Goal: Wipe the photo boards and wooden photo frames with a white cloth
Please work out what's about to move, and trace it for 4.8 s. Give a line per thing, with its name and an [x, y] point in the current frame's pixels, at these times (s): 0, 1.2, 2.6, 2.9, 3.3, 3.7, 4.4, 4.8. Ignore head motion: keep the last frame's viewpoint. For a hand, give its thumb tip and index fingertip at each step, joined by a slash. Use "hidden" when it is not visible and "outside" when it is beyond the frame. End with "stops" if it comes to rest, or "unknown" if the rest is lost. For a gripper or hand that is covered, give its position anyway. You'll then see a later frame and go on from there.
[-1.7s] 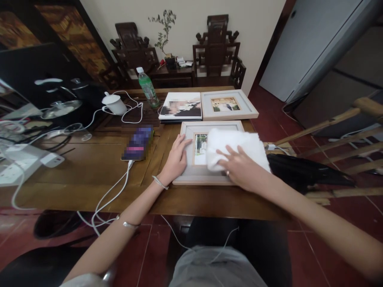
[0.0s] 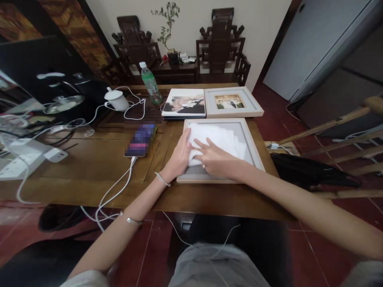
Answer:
white cloth: [217, 144] [275, 152] [214, 119] [240, 119] [269, 153] [250, 103] [243, 172] [243, 121]
left hand: [190, 143]/[191, 129] [197, 150]/[197, 138] [192, 149]/[197, 138] [188, 150]/[196, 138] stops
right hand: [202, 163]/[194, 162] [262, 170]/[248, 165] [206, 131]/[197, 131] [236, 130]/[226, 131] [261, 172]/[246, 171] [254, 127]/[232, 126] [241, 201]/[218, 191] [235, 135]/[226, 128]

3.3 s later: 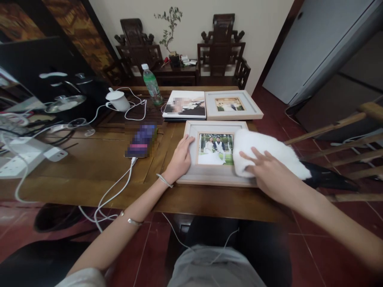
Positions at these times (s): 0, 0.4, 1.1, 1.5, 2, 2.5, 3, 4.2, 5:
white cloth: [268, 155] [250, 106] [242, 175] [243, 124] [231, 169] [235, 124] [218, 165] [251, 131] [246, 165]
wooden frame with green garden wedding photo: [218, 150] [218, 150] [218, 149] [218, 150] [218, 149] [218, 150] [218, 149] [218, 149] [213, 155]
left hand: [188, 150]/[195, 139] [188, 150]/[196, 139] [188, 150]/[197, 140] [188, 151]/[197, 140] [189, 150]/[197, 140] [192, 149]/[197, 140] [191, 143]/[196, 136] [195, 150]/[195, 136] [187, 166]/[187, 169]
right hand: [260, 175]/[246, 174] [253, 130]/[232, 129] [240, 203]/[218, 193] [235, 137]/[225, 131] [229, 193]/[209, 193] [217, 138]/[216, 135] [201, 189]/[194, 186] [234, 142]/[230, 138] [243, 187]/[234, 186]

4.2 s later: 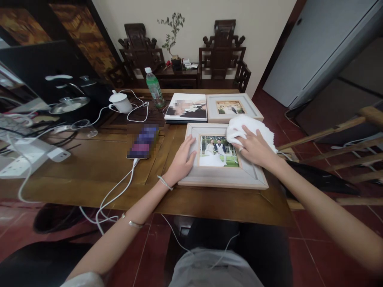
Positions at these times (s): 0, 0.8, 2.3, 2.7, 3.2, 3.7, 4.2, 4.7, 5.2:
white cloth: [251, 134] [249, 167] [255, 173] stops
wooden frame with green garden wedding photo: [219, 151] [213, 157] [283, 112] [293, 106] [306, 98] [319, 90] [252, 108] [238, 113] [232, 107]
wooden frame with golden hall wedding photo: [230, 108] [230, 108] [230, 108] [234, 106] [238, 101] [220, 95] [194, 152] [192, 151] [188, 149]
left hand: [196, 152]/[197, 138] [188, 168]/[189, 170] unknown
right hand: [235, 144]/[231, 140] [244, 189]/[235, 188] [325, 141]/[326, 130] unknown

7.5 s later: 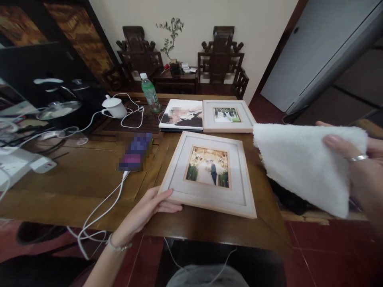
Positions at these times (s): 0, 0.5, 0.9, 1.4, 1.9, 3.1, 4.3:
white cloth: [308, 163] [281, 156] [262, 151] [242, 160] [240, 153] [230, 136] [253, 165]
left hand: [175, 190]/[176, 194] [171, 184]/[168, 185] [187, 164]/[182, 148] [182, 164]/[192, 151] [186, 159]/[194, 148] [181, 160]/[192, 150] [182, 159]/[192, 148]

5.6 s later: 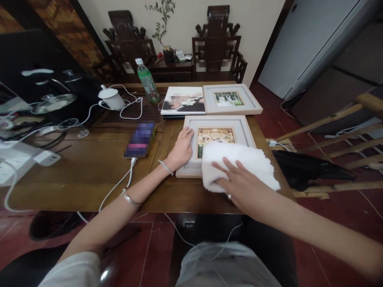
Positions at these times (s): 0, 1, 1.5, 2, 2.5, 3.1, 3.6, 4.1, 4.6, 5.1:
white cloth: [238, 165] [229, 153] [227, 133] [215, 140] [218, 147] [222, 156] [281, 159] [256, 119] [280, 161] [254, 120]
left hand: [188, 144]/[196, 132] [188, 144]/[196, 132] [188, 143]/[195, 132] [192, 131]/[193, 125] [195, 136]/[193, 122] [193, 137]/[196, 129] [194, 140]/[198, 131] [190, 143]/[197, 133] stops
right hand: [232, 188]/[215, 181] [226, 170]/[208, 166] [218, 148]/[206, 145] [206, 157]/[196, 155] [210, 164]/[200, 164] [205, 175]/[202, 173] [257, 173]/[249, 172] [249, 133]/[240, 133] [268, 177]/[255, 176] [246, 135]/[237, 133]

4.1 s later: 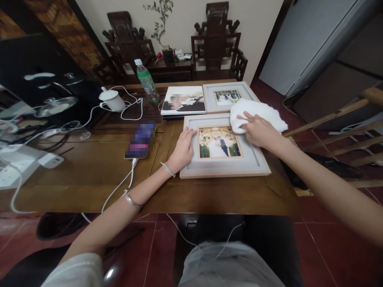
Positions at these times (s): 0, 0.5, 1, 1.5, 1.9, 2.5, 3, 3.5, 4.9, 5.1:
white cloth: [257, 117] [283, 159] [256, 119] [256, 167] [238, 111] [242, 163] [240, 119] [234, 164] [212, 122] [221, 114]
left hand: [191, 143]/[198, 132] [189, 145]/[199, 133] [189, 145]/[199, 133] [191, 144]/[199, 133] [191, 143]/[199, 133] [197, 143]/[199, 134] [197, 142]/[200, 134] [196, 142]/[199, 134] [200, 138]/[198, 126] [197, 141]/[197, 127]
right hand: [250, 132]/[241, 132] [271, 176]/[257, 175] [247, 134]/[239, 132] [246, 179]/[233, 178] [237, 128]/[224, 127] [241, 186]/[224, 185] [233, 135]/[223, 131] [233, 181]/[218, 184] [200, 136]/[196, 133] [208, 127]/[205, 127]

